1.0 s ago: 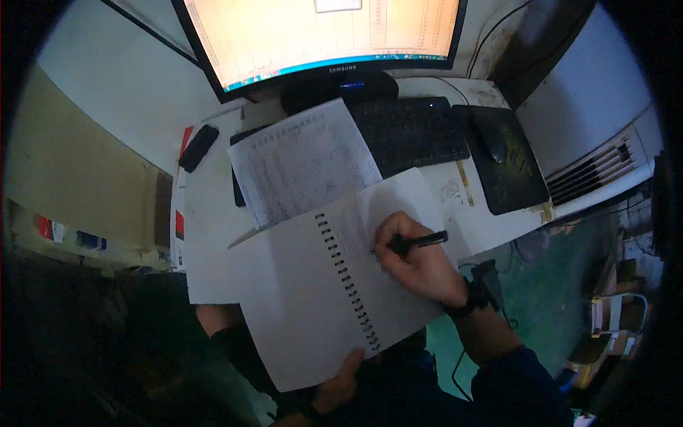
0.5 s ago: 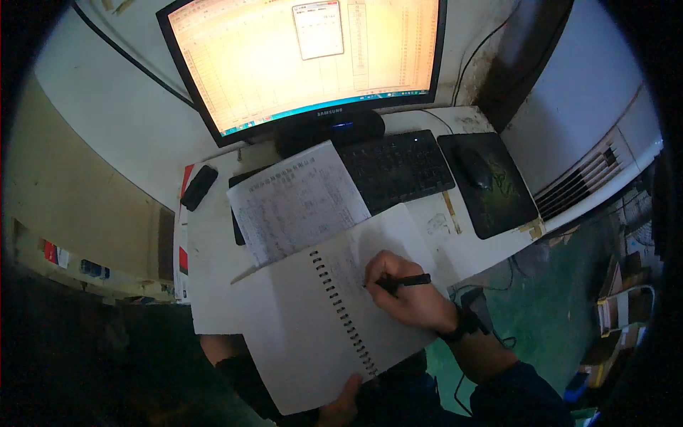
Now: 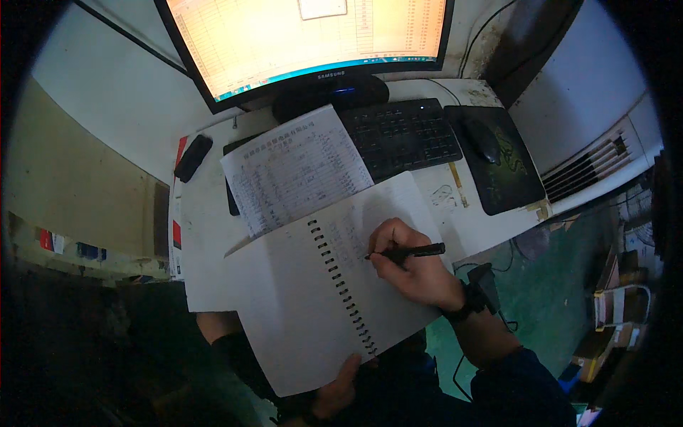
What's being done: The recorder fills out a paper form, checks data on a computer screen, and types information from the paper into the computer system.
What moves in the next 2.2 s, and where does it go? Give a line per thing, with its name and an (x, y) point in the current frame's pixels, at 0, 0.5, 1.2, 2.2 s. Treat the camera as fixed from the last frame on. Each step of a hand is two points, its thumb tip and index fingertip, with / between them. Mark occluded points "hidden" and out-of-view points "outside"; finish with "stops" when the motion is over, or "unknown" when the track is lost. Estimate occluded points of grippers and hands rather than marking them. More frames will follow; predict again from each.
open spiral notebook: (339, 284) (340, 285) (340, 285) (240, 305)
black pen: (409, 252) (406, 254) (411, 247) (393, 231)
left hand: (357, 357)/(362, 347) (357, 359)/(363, 349) (356, 356)/(362, 346) (251, 362)/(247, 347)
right hand: (374, 261)/(379, 252) (375, 262)/(379, 255) (376, 258)/(382, 249) (361, 244)/(366, 239)

